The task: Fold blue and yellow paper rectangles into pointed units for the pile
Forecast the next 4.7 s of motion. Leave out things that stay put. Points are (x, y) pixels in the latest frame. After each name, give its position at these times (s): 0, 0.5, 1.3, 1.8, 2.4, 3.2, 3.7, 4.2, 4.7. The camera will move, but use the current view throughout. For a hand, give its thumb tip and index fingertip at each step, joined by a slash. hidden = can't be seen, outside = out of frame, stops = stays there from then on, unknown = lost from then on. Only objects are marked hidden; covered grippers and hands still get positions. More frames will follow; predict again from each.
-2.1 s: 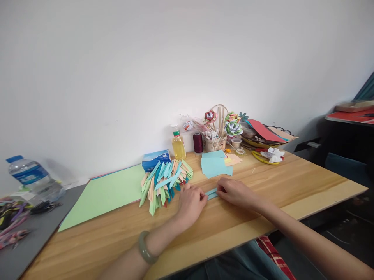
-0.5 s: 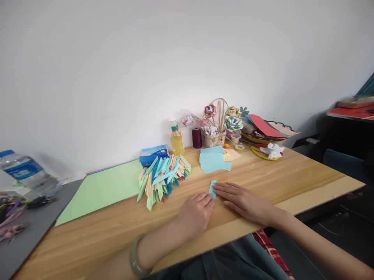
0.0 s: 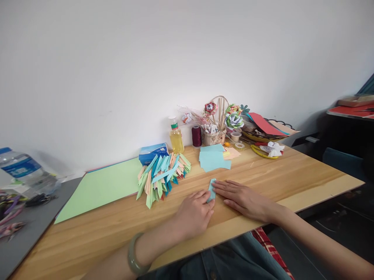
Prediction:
light blue folded paper strip: (212, 191) (212, 189) (214, 186) (210, 193) (206, 188) stops
left hand: (212, 210)/(215, 200) (213, 211)/(216, 201) (213, 213)/(215, 202) (210, 204)/(206, 202) (201, 194)/(202, 196) (201, 188)/(202, 191) (201, 186)/(199, 191) (199, 184)/(195, 189) (198, 185)/(193, 187)
right hand: (225, 203)/(211, 190) (225, 200)/(211, 189) (222, 205)/(207, 189) (226, 214)/(212, 194) (212, 193)/(209, 194) (210, 186)/(211, 188) (211, 184)/(212, 186) stops

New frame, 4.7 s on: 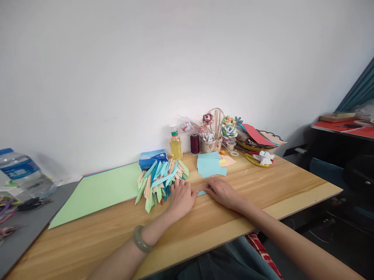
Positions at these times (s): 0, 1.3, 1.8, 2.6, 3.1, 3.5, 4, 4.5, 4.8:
light blue folded paper strip: (202, 193) (203, 192) (208, 190) (201, 188) (203, 187) (202, 187) (197, 188) (207, 183) (203, 198)
left hand: (196, 190)/(190, 193) (191, 191)/(190, 193) (196, 196)/(201, 195) (195, 190)/(197, 192) (194, 188)/(195, 191) (189, 187)/(191, 190) (191, 188)/(192, 191) (190, 188)/(189, 192) (199, 195)/(200, 195)
right hand: (207, 188)/(208, 189) (214, 186)/(212, 188) (217, 186)/(211, 188) (202, 190)/(202, 192) (205, 188)/(205, 189) (210, 185)/(209, 186) (200, 190)/(196, 189) (216, 184)/(217, 188) (208, 195)/(210, 200)

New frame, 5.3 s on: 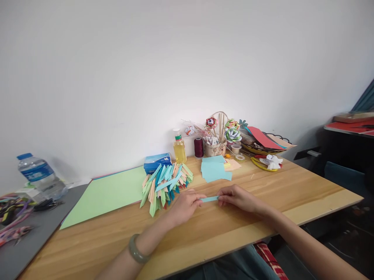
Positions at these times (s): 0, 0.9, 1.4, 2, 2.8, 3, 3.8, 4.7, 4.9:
light blue folded paper strip: (209, 199) (211, 196) (207, 182) (167, 168) (164, 168) stops
light blue paper rectangle: (213, 171) (213, 171) (213, 171) (210, 171) (210, 177) (210, 176) (210, 201) (216, 202) (216, 204)
left hand: (201, 200)/(207, 199) (198, 198)/(201, 198) (185, 179)/(188, 178) (167, 171)/(165, 165) (191, 188)/(197, 187) (194, 193)/(200, 194) (198, 203)/(205, 198) (206, 209)/(207, 211) (204, 211)/(205, 211)
right hand: (217, 198)/(218, 205) (221, 191)/(224, 198) (220, 181)/(221, 187) (214, 175)/(211, 168) (215, 177)/(212, 171) (214, 184)/(212, 178) (221, 203)/(209, 201) (228, 203)/(225, 208) (228, 205)/(229, 209)

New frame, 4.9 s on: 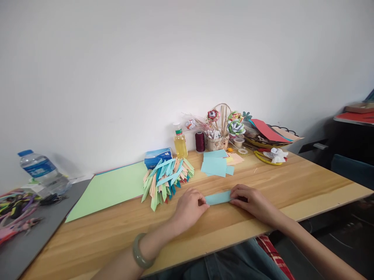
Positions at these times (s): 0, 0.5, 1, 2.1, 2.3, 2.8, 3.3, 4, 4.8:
left hand: (206, 205)/(207, 206) (209, 199)/(210, 195) (205, 198)/(207, 196) (204, 195)/(205, 196) (204, 196)/(206, 196) (214, 204)/(225, 201) (211, 205)/(225, 199) (196, 210)/(210, 204) (189, 207)/(208, 207)
right hand: (231, 199)/(232, 204) (229, 193)/(226, 191) (230, 192)/(225, 184) (230, 191)/(226, 184) (230, 191)/(226, 184) (230, 191)/(227, 184) (229, 210)/(219, 196) (227, 224)/(219, 195) (242, 208)/(231, 196)

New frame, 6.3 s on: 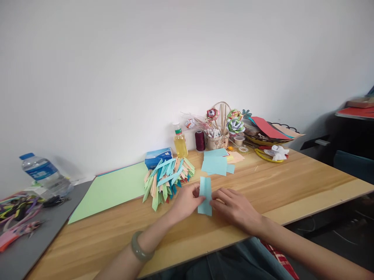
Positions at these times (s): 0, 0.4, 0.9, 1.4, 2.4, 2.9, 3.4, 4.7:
light blue paper rectangle: (205, 196) (211, 196) (212, 200) (213, 198) (214, 195) (215, 196) (221, 199) (224, 210)
left hand: (204, 198)/(208, 190) (204, 202)/(206, 190) (200, 203)/(204, 202) (199, 203)/(202, 204) (204, 206)/(203, 201) (204, 225)/(209, 213) (204, 216)/(208, 204) (195, 206)/(212, 205)
right hand: (216, 202)/(211, 205) (217, 203)/(213, 206) (213, 205)/(214, 209) (213, 206)/(213, 212) (217, 203)/(218, 209) (217, 204)/(217, 206) (219, 217)/(213, 209) (220, 196)/(217, 199)

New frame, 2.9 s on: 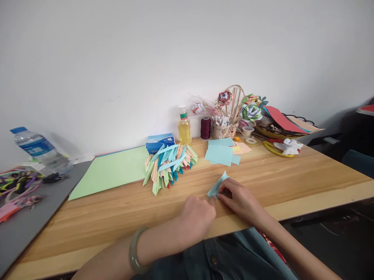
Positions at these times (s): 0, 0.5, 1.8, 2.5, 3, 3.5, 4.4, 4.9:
light blue paper rectangle: (219, 186) (225, 190) (227, 200) (226, 202) (225, 203) (226, 203) (223, 207) (222, 208)
left hand: (205, 213)/(211, 202) (206, 205)/(211, 193) (197, 194)/(215, 194) (205, 193)/(212, 193) (205, 193)/(214, 193) (199, 190)/(214, 194) (206, 192)/(213, 194) (204, 193)/(212, 195)
right hand: (220, 193)/(220, 195) (222, 207)/(216, 198) (224, 186)/(220, 189) (220, 188)/(216, 190) (221, 189)/(215, 190) (222, 188)/(216, 191) (230, 192)/(219, 188) (226, 197)/(221, 196)

